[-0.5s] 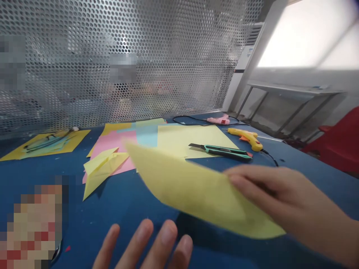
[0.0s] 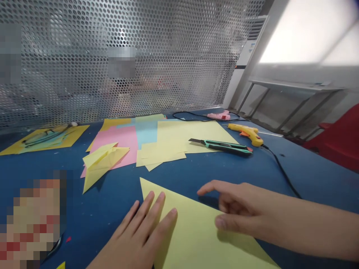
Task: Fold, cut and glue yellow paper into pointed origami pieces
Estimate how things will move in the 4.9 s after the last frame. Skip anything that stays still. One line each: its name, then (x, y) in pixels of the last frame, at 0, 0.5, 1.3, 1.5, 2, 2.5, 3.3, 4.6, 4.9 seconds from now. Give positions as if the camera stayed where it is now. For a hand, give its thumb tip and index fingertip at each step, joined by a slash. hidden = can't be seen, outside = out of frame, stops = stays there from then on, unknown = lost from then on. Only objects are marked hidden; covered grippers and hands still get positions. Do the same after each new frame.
yellow paper sheet: (194, 232) (183, 222) (174, 209) (175, 209) (172, 206) (175, 203) (175, 202) (173, 203) (172, 207)
left hand: (158, 260)/(174, 212) outside/(174, 206) (153, 216)/(151, 191) (153, 214)/(163, 190) (153, 231)/(177, 214) (148, 242)/(183, 234) (143, 245)/(183, 228) unknown

